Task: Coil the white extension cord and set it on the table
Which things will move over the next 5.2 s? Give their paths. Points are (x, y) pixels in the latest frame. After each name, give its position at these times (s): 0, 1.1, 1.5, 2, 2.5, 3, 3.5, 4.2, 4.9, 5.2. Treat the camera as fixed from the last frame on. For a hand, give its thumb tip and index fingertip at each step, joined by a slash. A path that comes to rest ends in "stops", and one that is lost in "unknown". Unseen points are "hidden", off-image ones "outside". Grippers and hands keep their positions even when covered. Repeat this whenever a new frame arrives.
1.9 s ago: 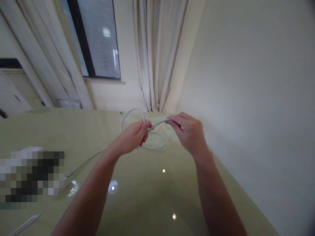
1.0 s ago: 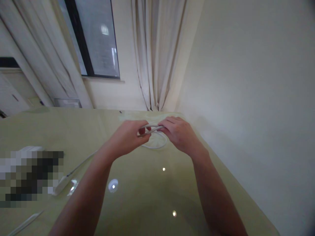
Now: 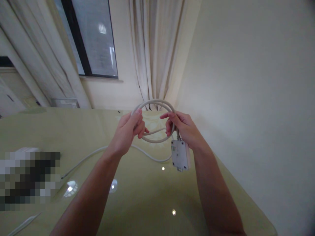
white extension cord: (157, 131) (157, 134) (154, 139) (154, 135) (161, 126) (158, 126) (149, 130) (146, 127) (158, 120) (118, 170)
left hand: (142, 108)/(140, 124) (145, 114)/(153, 130) (155, 121)/(154, 134) (149, 119)/(153, 128) (165, 130)/(168, 129) (132, 102)/(141, 115) (120, 98)/(131, 109) (124, 98)/(130, 112) (166, 158)/(168, 155) (158, 131)/(150, 127)
right hand: (171, 111)/(161, 118) (169, 113)/(165, 120) (160, 123)/(155, 122) (161, 118)/(160, 125) (187, 98)/(181, 110) (182, 100)/(178, 111) (167, 108)/(164, 118) (157, 112)/(152, 126) (171, 104)/(169, 118) (135, 146)/(142, 164)

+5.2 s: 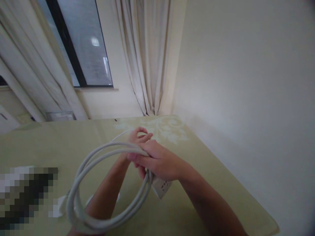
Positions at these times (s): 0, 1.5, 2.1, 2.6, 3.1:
white extension cord: (116, 180) (156, 143) (154, 139) (153, 144) (173, 122)
left hand: (153, 137)/(146, 133) (130, 119)/(133, 123) (148, 137)/(145, 142) (137, 120)/(143, 127) (151, 136)/(148, 144)
right hand: (129, 155)/(137, 171) (162, 125)/(160, 126) (155, 132)/(161, 133) (152, 133)/(157, 139) (204, 99)/(198, 115)

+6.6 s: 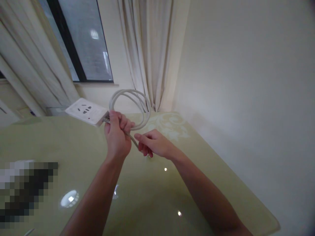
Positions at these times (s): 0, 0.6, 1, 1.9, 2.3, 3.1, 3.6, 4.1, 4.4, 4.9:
white extension cord: (123, 111) (125, 114) (137, 118) (169, 133) (170, 134) (174, 134) (177, 137) stops
left hand: (114, 105)/(120, 119) (112, 101)/(115, 119) (127, 107)/(123, 123) (152, 142)/(151, 140) (164, 143)/(159, 140) (165, 148)/(164, 141) (145, 163)/(148, 159) (147, 164)/(147, 163) (148, 163)/(148, 165) (150, 163)/(147, 172)
right hand: (134, 134)/(139, 152) (158, 119)/(154, 120) (163, 111)/(157, 113) (182, 129)/(183, 130) unknown

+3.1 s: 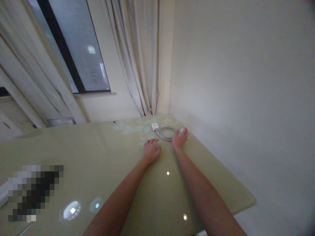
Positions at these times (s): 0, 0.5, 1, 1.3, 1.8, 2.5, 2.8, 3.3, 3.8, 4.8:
white extension cord: (167, 133) (169, 134) (169, 134) (169, 134) (169, 134) (169, 135) (168, 141) (149, 157) (147, 157) (151, 154)
left hand: (159, 146)/(158, 140) (141, 161)/(144, 157) (143, 161)/(144, 161) (144, 160)/(144, 162) (145, 160)/(144, 168) (145, 159)/(141, 169) (145, 159)/(142, 169) (142, 173)/(148, 164) (147, 158)/(145, 159) (106, 154)/(112, 152)
right hand: (178, 129)/(183, 127) (135, 161)/(132, 155) (139, 159)/(138, 162) (140, 157)/(142, 163) (143, 154)/(145, 162) (165, 142)/(167, 137) (164, 149)/(165, 146) (145, 173)/(142, 167) (154, 159)/(153, 156) (175, 138)/(170, 142)

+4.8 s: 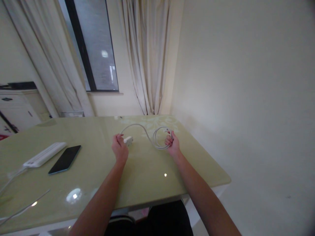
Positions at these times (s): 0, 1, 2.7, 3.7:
white extension cord: (153, 138) (155, 146) (143, 146) (144, 143)
left hand: (119, 136)/(122, 136) (123, 140)/(123, 139) (110, 140)/(110, 138) unknown
right hand: (172, 129)/(168, 133) (176, 125)/(174, 129) (176, 136)/(171, 132) (174, 137)/(168, 134)

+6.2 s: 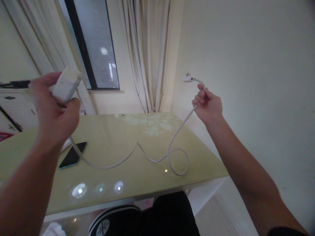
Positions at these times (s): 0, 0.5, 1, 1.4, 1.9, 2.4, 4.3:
white extension cord: (150, 159) (146, 151) (145, 150) (147, 150) (147, 151) (151, 154) (170, 161)
right hand: (205, 86)/(197, 86) (192, 91)/(189, 88) (177, 109)/(178, 111) (175, 108)/(174, 116) (179, 107)/(179, 109) (163, 124)/(163, 127) (191, 71)/(195, 76)

